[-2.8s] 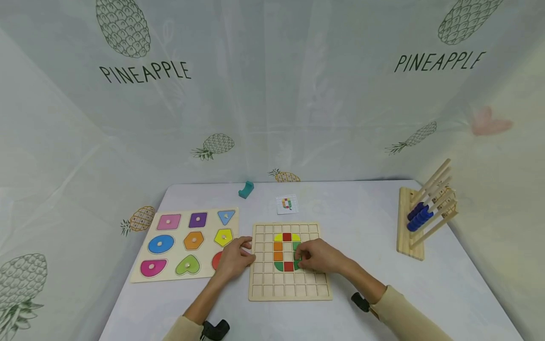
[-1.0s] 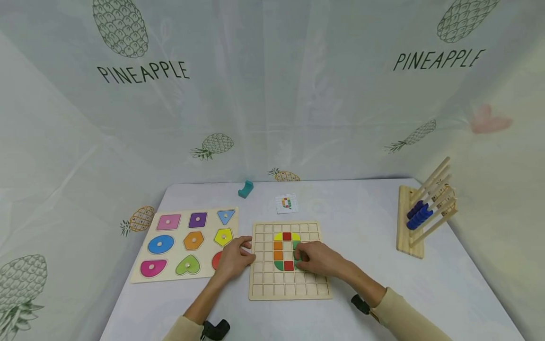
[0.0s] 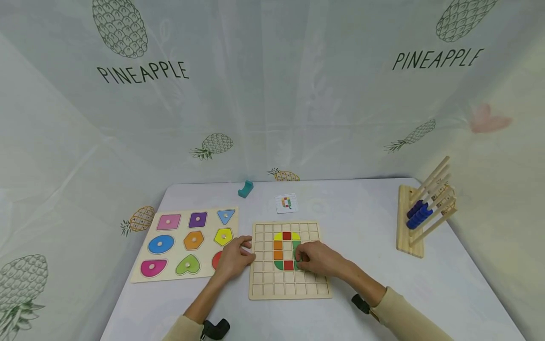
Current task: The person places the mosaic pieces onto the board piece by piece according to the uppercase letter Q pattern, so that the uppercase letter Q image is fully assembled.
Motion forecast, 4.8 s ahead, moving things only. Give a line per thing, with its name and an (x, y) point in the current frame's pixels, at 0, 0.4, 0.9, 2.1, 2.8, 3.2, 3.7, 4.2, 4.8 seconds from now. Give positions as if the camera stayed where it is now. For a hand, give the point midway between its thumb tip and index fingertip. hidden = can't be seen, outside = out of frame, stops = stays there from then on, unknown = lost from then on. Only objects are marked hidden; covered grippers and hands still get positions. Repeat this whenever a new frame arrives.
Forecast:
right hand: (299, 269) (299, 269) (302, 268) (352, 275) (355, 278) (348, 280) (314, 278) (303, 286) (306, 289)

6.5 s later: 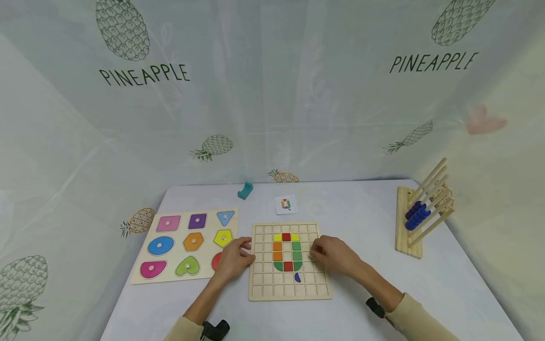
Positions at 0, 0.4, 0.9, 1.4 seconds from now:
right hand: (315, 258) (321, 246) (320, 242) (308, 268)

